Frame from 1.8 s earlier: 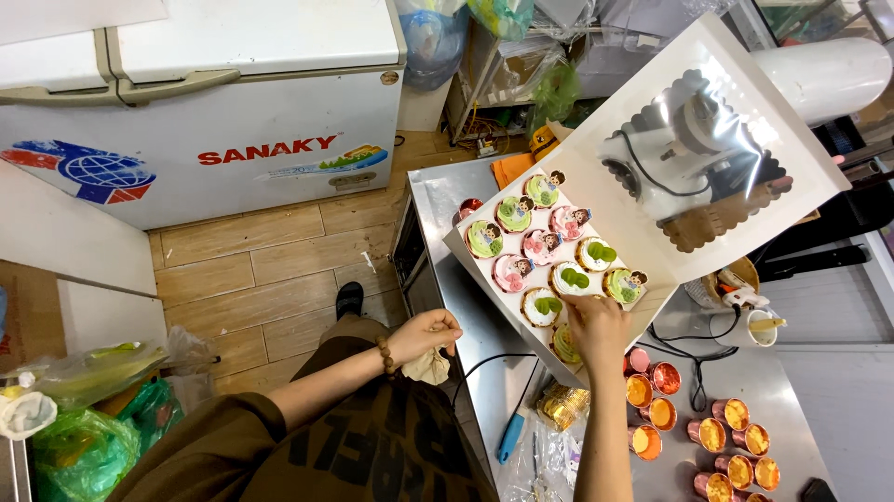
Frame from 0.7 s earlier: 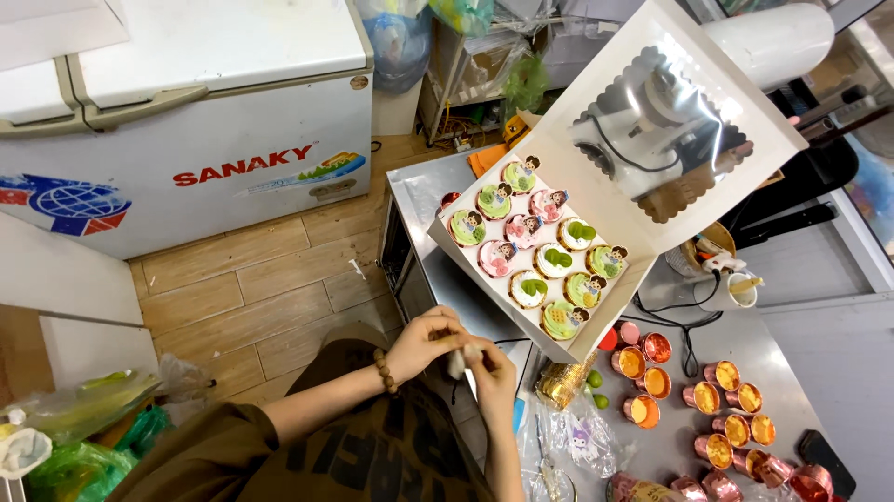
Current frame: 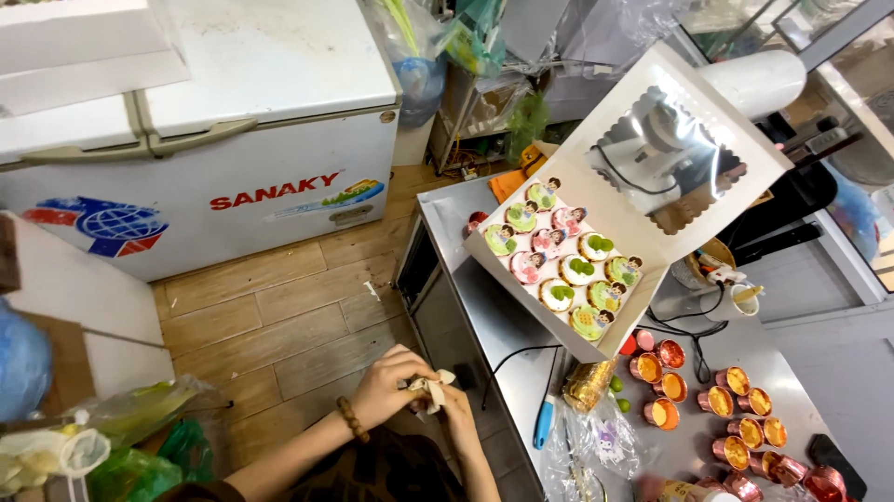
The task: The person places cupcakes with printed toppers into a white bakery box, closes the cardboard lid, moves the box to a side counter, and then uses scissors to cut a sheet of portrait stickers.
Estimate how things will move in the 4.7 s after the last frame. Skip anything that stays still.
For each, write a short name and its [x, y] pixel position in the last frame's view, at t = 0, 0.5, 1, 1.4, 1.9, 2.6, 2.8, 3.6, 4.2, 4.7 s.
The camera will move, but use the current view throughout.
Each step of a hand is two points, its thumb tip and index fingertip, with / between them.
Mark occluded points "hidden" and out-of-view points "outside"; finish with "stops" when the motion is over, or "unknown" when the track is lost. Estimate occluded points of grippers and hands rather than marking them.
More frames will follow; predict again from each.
white windowed cupcake box: [570, 262] [570, 262] [570, 262] [552, 264] [541, 272] [566, 223] [577, 172] [551, 179] [551, 200] [551, 205]
crumpled paper tissue: [430, 388] [476, 377] hidden hidden hidden hidden hidden hidden hidden hidden
left hand: [430, 391]/[437, 375] [427, 380]/[448, 354] [497, 226]/[509, 195] [515, 183]/[525, 160] [501, 198]/[512, 196] [511, 199]/[515, 167] [474, 288]/[491, 223] [447, 273]/[465, 243] [449, 278]/[459, 253] [451, 300]/[468, 275]
right hand: [441, 389]/[419, 388] [487, 382]/[478, 371] [663, 422]/[666, 415] [635, 304]/[658, 287] [636, 313]/[643, 302] [640, 271]/[657, 255] [590, 327]/[619, 283] [584, 338]/[604, 313] [596, 344]/[613, 320] [613, 348]/[625, 328]

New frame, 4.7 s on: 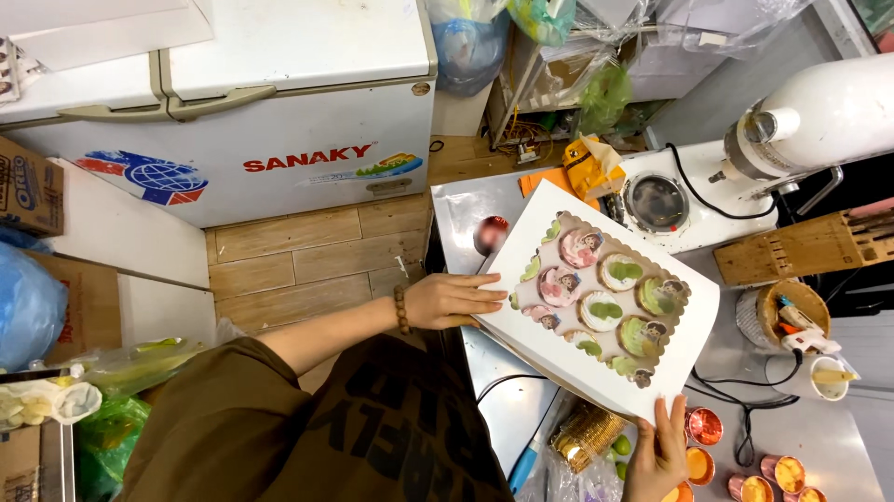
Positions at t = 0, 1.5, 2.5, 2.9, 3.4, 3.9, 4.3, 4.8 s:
white windowed cupcake box: [596, 300] [597, 280] [598, 280] [603, 289] [601, 298] [611, 290] [616, 297] [617, 320]
left hand: [476, 326]/[500, 306] [551, 344]/[567, 329] [545, 338]/[558, 336] [539, 337]/[551, 330] [539, 335]/[546, 333] [509, 308]/[520, 295] [501, 289]/[510, 283] [558, 250]/[556, 241]
right hand: [641, 418]/[660, 401] [621, 402]/[641, 393] [564, 365]/[576, 352] [569, 357]/[570, 360] [574, 379]/[582, 369] [600, 412]/[642, 395] [622, 420]/[646, 412] [712, 429]/[729, 411]

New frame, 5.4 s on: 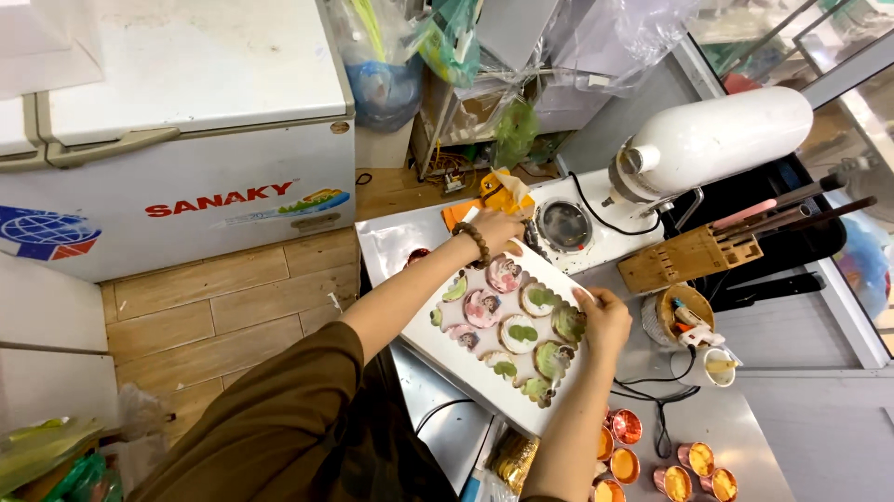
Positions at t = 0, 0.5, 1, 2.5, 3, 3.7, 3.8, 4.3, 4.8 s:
white windowed cupcake box: [508, 321] [507, 319] [509, 298] [524, 299] [515, 322] [247, 262] [208, 253] outside outside
left hand: [522, 258]/[516, 243] [495, 230]/[492, 219] [444, 238]/[433, 234] [463, 240]/[463, 220] [438, 274]/[441, 252] [113, 294]/[120, 268] [71, 290]/[78, 270] outside outside
right hand: [577, 291]/[588, 292] [587, 298]/[597, 289] [600, 347]/[581, 338] [607, 336]/[595, 321] [599, 389]/[583, 370] [360, 249]/[351, 236] [322, 235]/[314, 221] [140, 96]/[130, 88] outside/[2, 38]

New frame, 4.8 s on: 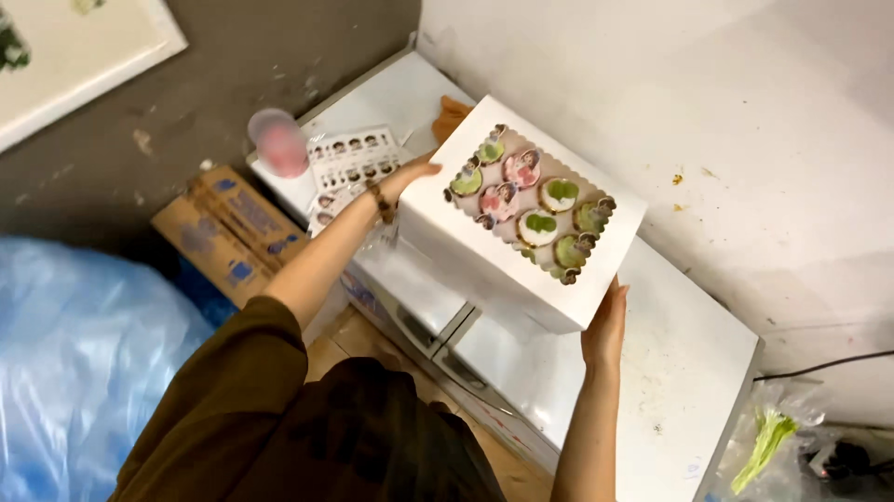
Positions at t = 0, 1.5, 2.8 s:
white windowed cupcake box: [527, 212] [582, 250] [571, 258]
white cardboard bakery box: [482, 282] [528, 314] [516, 320]
white cardboard bakery box: [478, 298] [521, 328] [508, 335]
left hand: [442, 168]/[456, 152] [442, 265]/[448, 246] [456, 276]/[459, 218]
right hand: [628, 288]/[612, 265] [569, 370]/[578, 364] [583, 379]/[623, 364]

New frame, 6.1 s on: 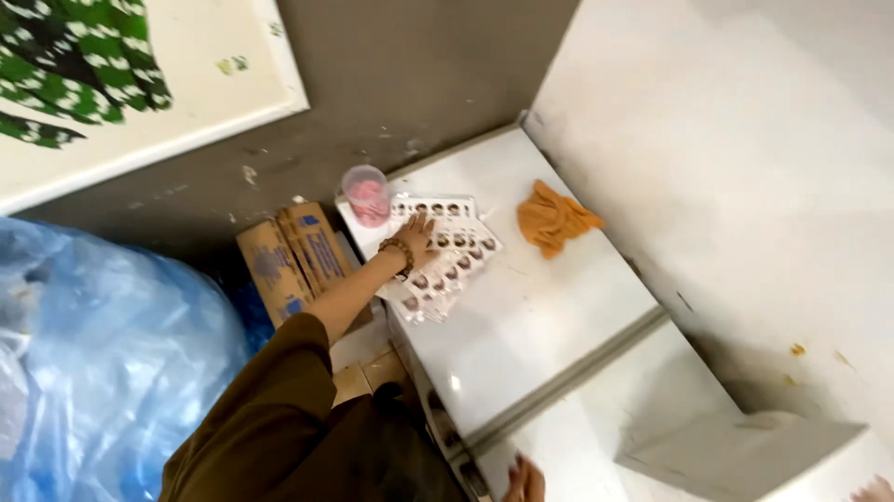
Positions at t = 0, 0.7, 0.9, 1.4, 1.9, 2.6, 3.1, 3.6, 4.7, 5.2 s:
stack of portrait sticker sheets: [440, 254] [433, 293] [457, 307] [496, 358] [456, 368] [514, 463] [482, 483] [452, 501] outside hidden
clear plastic cup of pink pieces: [366, 195] [366, 195] [366, 195] [366, 195] [366, 195] [366, 195] [366, 195] [343, 260] outside outside
left hand: [439, 260]/[439, 229] [423, 278]/[405, 268] [440, 306]/[437, 280] [475, 368]/[476, 324] [452, 379]/[442, 343] [482, 473]/[478, 423] [414, 269]/[409, 231] [365, 269]/[342, 231] outside outside
right hand: [510, 482]/[512, 469] [458, 289]/[471, 296] [470, 309]/[481, 305] [491, 392]/[528, 376] [464, 408]/[472, 405] outside/[520, 486] unknown

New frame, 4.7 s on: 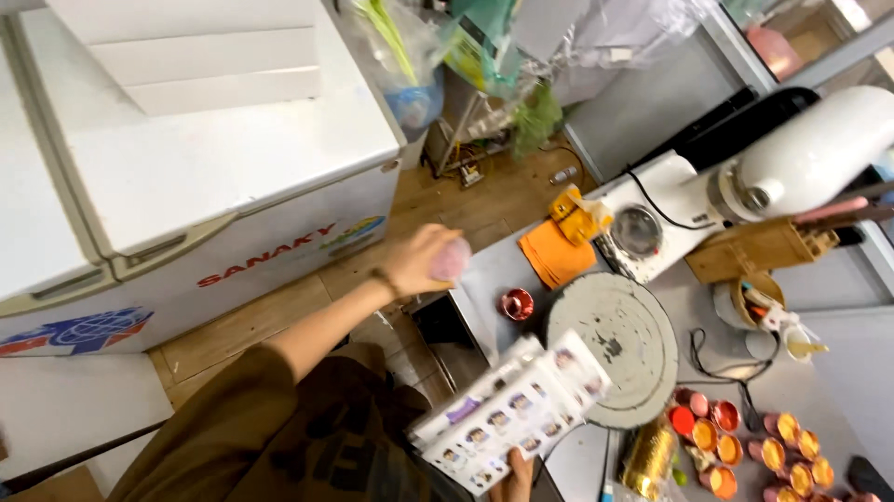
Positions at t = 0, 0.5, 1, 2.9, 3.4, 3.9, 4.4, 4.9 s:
stack of portrait sticker sheets: [511, 416] hidden hidden [170, 331] [71, 431] outside outside outside
clear plastic cup of pink pieces: [448, 259] [527, 284] hidden hidden hidden hidden hidden hidden
left hand: [451, 293]/[454, 234] [503, 300]/[492, 257] [254, 334]/[234, 323] [163, 375]/[168, 365] outside/[101, 467] outside outside outside

